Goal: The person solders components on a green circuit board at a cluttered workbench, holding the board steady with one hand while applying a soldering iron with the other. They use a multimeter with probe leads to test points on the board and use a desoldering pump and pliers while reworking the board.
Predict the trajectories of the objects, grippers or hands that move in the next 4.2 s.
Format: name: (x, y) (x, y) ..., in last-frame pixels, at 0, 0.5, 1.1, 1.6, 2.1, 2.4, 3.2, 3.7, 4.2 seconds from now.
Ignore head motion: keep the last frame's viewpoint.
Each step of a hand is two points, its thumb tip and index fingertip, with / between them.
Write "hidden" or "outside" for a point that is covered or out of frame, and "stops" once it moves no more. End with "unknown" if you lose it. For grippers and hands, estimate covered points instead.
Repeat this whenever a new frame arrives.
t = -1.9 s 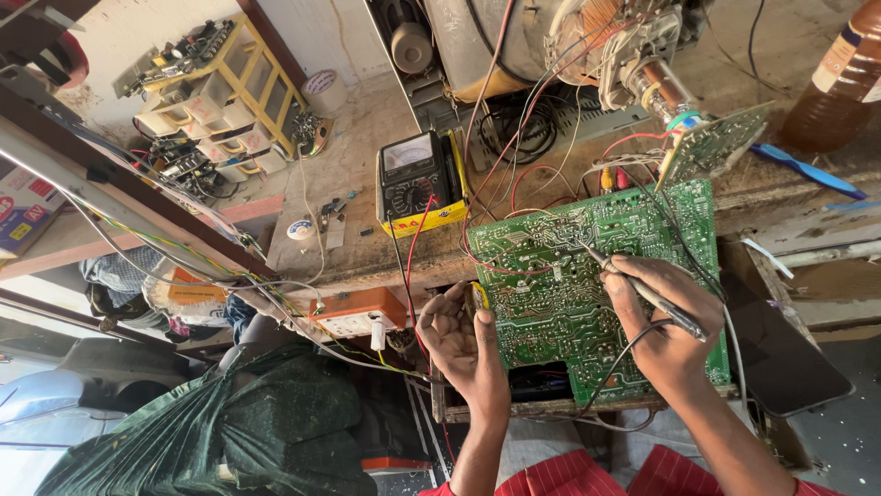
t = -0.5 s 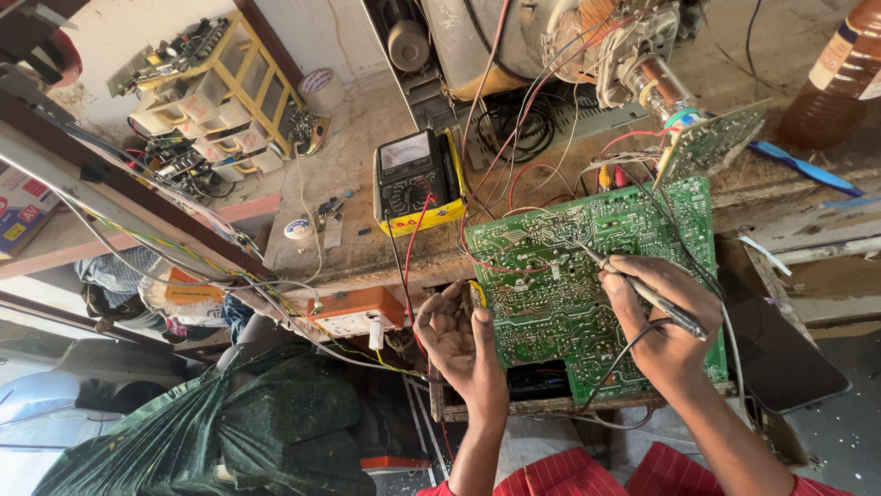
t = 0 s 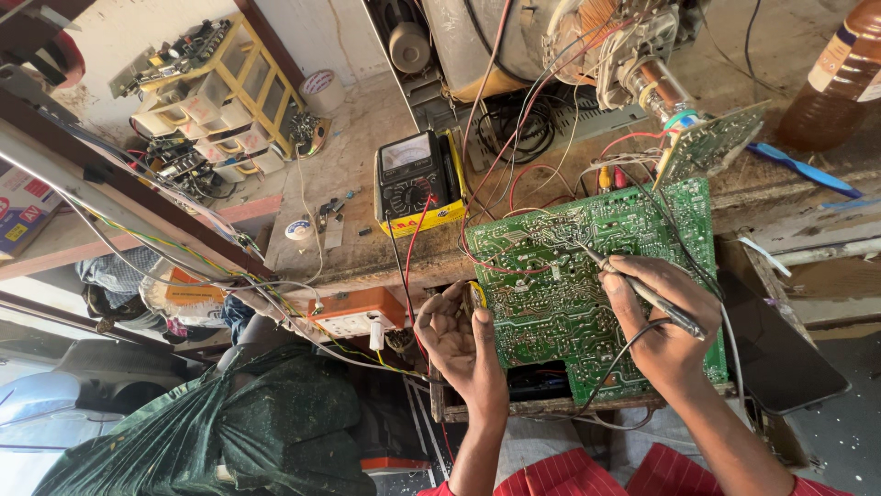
soldering iron: (650, 295) (655, 288) (620, 339) (702, 266) (646, 287) (629, 300) (635, 294) stops
small round yellow flux tin: (478, 296) (482, 290) (464, 293) (416, 266) (387, 295) (379, 302) stops
left hand: (481, 311)/(443, 296) (487, 304)/(449, 290) (438, 317)/(440, 276) (403, 281)/(386, 263) (386, 309)/(366, 303) (377, 317)/(357, 309) stops
right hand: (611, 278)/(618, 260) (616, 270)/(620, 253) (594, 344)/(580, 335) (657, 258)/(653, 240) (604, 261)/(607, 244) (591, 274)/(594, 257) stops

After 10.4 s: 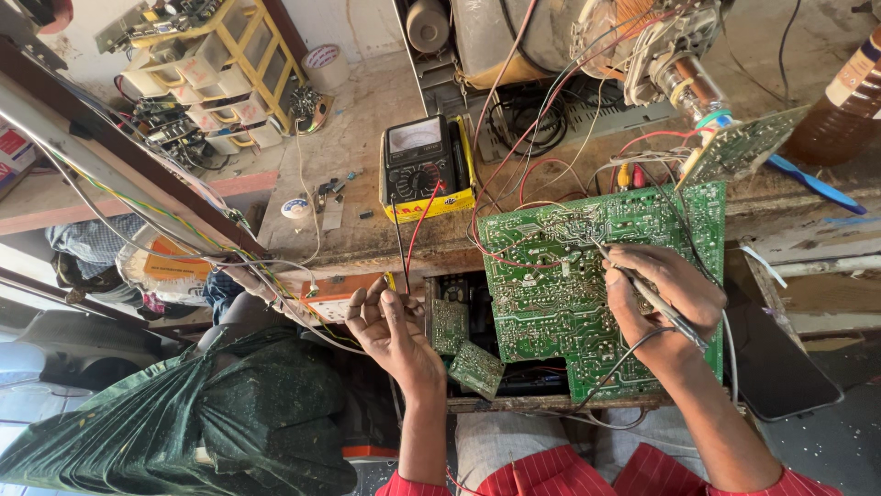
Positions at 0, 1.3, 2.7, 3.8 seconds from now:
small round yellow flux tin: (388, 282) (344, 231) (358, 229) (358, 229)
left hand: (386, 299)/(365, 292) (364, 230)/(324, 213) (409, 370)/(399, 360) (511, 478)/(527, 472)

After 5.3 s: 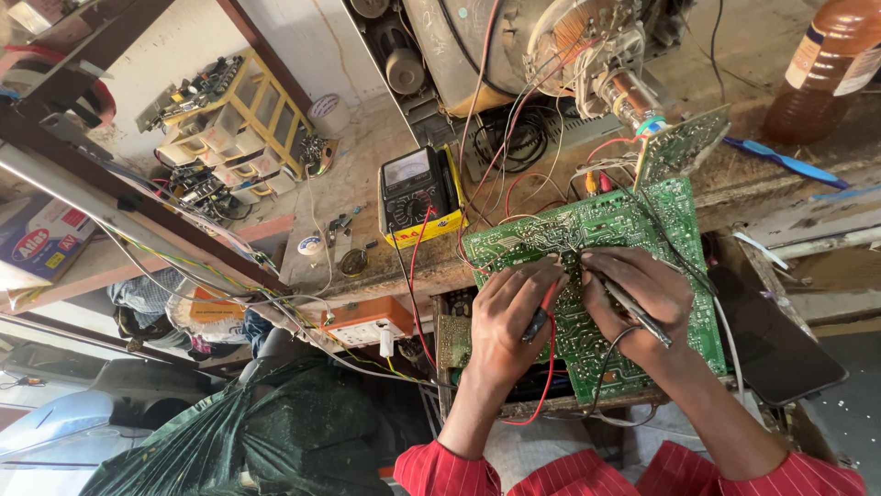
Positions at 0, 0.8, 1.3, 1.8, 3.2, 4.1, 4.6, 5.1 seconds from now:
soldering iron: (626, 302) (627, 301) (624, 302) (626, 302) (651, 265) stops
red multimeter probe: (546, 299) (546, 294) (544, 293) (542, 292) (542, 367) (553, 368) stops
left hand: (551, 306)/(557, 268) (546, 305)/(558, 265) (545, 304)/(555, 263) (547, 301)/(554, 265) (560, 342)/(544, 340) (569, 369)/(559, 337) (568, 362)/(558, 336) (569, 357)/(558, 337)
right hand: (589, 276)/(591, 255) (588, 275)/(587, 254) (587, 276)/(586, 255) (587, 275)/(588, 256) (605, 258)/(602, 235) (597, 256)/(597, 236) stops

